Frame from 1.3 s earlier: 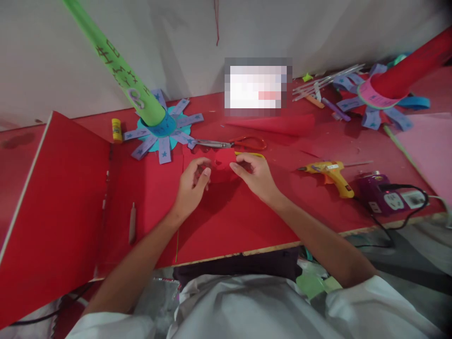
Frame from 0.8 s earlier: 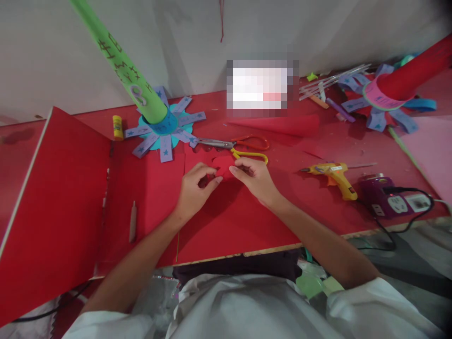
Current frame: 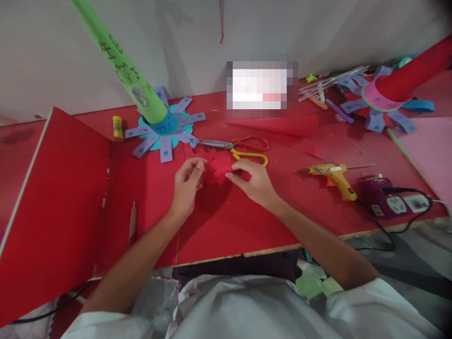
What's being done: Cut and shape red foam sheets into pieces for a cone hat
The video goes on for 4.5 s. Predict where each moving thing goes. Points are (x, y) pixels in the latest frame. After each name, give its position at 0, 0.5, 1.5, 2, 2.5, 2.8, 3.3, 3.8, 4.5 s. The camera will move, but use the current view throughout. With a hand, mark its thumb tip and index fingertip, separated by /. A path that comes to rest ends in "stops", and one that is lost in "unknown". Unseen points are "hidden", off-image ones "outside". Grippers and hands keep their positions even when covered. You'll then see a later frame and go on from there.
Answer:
left hand: (204, 161)/(205, 167) (201, 167)/(189, 176) (198, 162)/(193, 176) (198, 166)/(195, 176) (203, 169)/(201, 177) (202, 161)/(200, 170) (219, 176)/(215, 179) (211, 173)/(214, 177) (230, 189)/(220, 160)

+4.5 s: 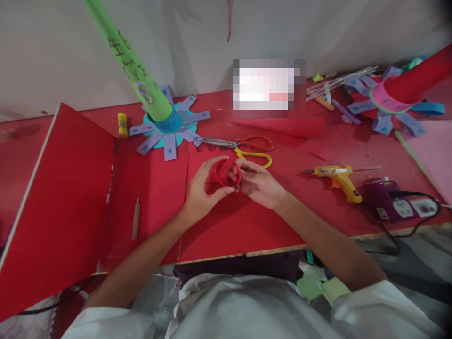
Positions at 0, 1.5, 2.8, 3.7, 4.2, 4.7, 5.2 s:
small red scalloped strip roll: (224, 175) (221, 170) (208, 110) (219, 109) stops
red sheet with scalloped edge: hidden hidden (209, 171) (209, 171) (209, 171) (209, 171) (226, 168)
left hand: (234, 188)/(225, 159) (226, 179)/(217, 162) (218, 118)/(206, 107) (212, 115)/(211, 110) (246, 160)/(247, 158) (214, 170)/(220, 165) (217, 183)/(221, 174)
right hand: (237, 170)/(238, 174) (231, 170)/(222, 171) (237, 162)/(228, 161) (249, 151)/(244, 158) (259, 161)/(242, 154) (258, 157)/(246, 147) (256, 156)/(248, 145)

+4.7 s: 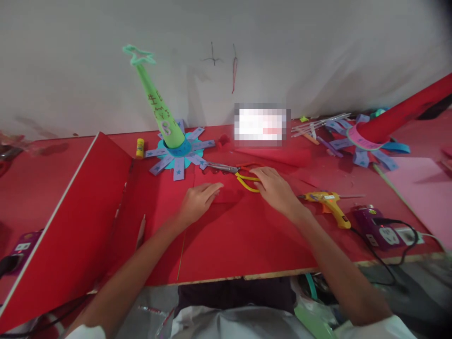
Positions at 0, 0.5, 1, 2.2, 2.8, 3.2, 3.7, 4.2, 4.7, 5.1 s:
red sheet with scalloped edge: (225, 191) (228, 192) (227, 195) (233, 192) (233, 185) (229, 176) (228, 179) (233, 177) (233, 179) (232, 185)
scissors with red and yellow handles: (236, 170) (239, 170) (244, 168) stops
left hand: (217, 191)/(223, 187) (219, 203)/(224, 195) (212, 203)/(223, 203) (208, 184)/(202, 178) (209, 185)/(202, 183) (205, 182)/(198, 179) (207, 182)/(199, 168) (206, 181)/(193, 192) (208, 185)/(203, 189) (208, 184)/(203, 190)
right hand: (256, 181)/(246, 172) (255, 180)/(248, 170) (259, 178)/(255, 171) (256, 176)/(258, 182) (259, 174)/(271, 184) (262, 170)/(266, 183) (254, 177)/(254, 179) (258, 175)/(259, 181) (259, 174)/(266, 182) (259, 174)/(257, 176)

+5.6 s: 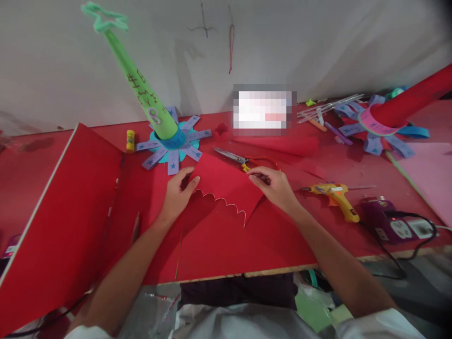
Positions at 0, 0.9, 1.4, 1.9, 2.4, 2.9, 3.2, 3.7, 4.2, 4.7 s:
red sheet with scalloped edge: (227, 186) (228, 180) (218, 191) (221, 188) (225, 180) (231, 174) (227, 175) (225, 175) (219, 179) (218, 178)
left hand: (199, 176)/(198, 173) (179, 175)/(192, 173) (212, 190)/(187, 200) (211, 186)/(192, 189) (198, 178)/(189, 176) (229, 208)/(223, 180) (229, 208)/(220, 178) (228, 208)/(217, 177) (226, 203)/(217, 175) (206, 185)/(201, 169)
right hand: (251, 177)/(246, 176) (248, 177)/(256, 186) (237, 189)/(247, 195) (234, 191)/(246, 198) (238, 186)/(248, 193) (228, 204)/(238, 203) (226, 209)/(231, 210) (225, 213)/(230, 212) (231, 199)/(234, 203) (237, 192)/(240, 196)

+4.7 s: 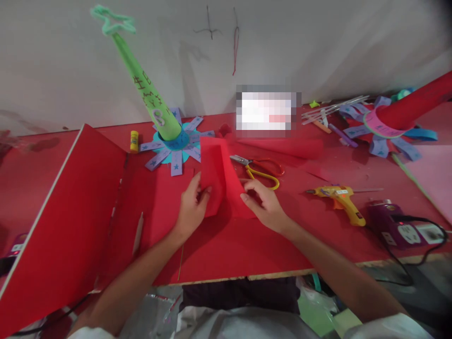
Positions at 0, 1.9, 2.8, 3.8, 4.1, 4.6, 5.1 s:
red sheet with scalloped edge: (222, 179) (166, 169) (133, 167) stops
white marker pen: (138, 234) (138, 234) hidden (204, 185) (209, 183) stops
left hand: (209, 186)/(205, 170) (158, 149)/(141, 141) (178, 209)/(174, 198) (200, 194)/(192, 176) (174, 230)/(175, 202) (170, 249)/(171, 216) (162, 228)/(159, 206)
right hand: (241, 193)/(244, 198) (244, 191)/(239, 182) (239, 196)/(234, 197) (238, 196)/(233, 200) (239, 196)/(233, 200) (236, 197)/(231, 203) (237, 198)/(231, 204)

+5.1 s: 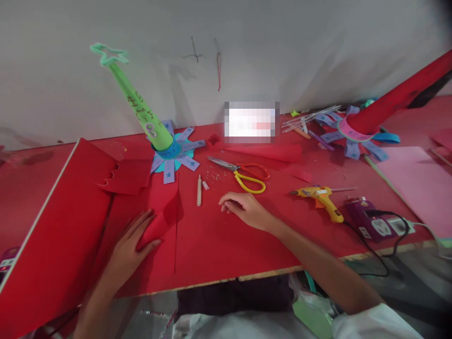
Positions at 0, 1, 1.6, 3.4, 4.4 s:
white marker pen: (199, 190) hidden hidden hidden (189, 181)
large red sheet: (148, 230) (192, 225) (229, 197) (227, 228) (222, 262)
left hand: (155, 235)/(153, 214) (210, 248)/(210, 225) (179, 203)/(179, 209) (195, 188)/(199, 189) (190, 183)/(189, 185)
right hand: (225, 203)/(220, 208) (239, 193)/(213, 196) (246, 180)/(243, 175) (247, 192)/(240, 189) (236, 252)/(235, 258)

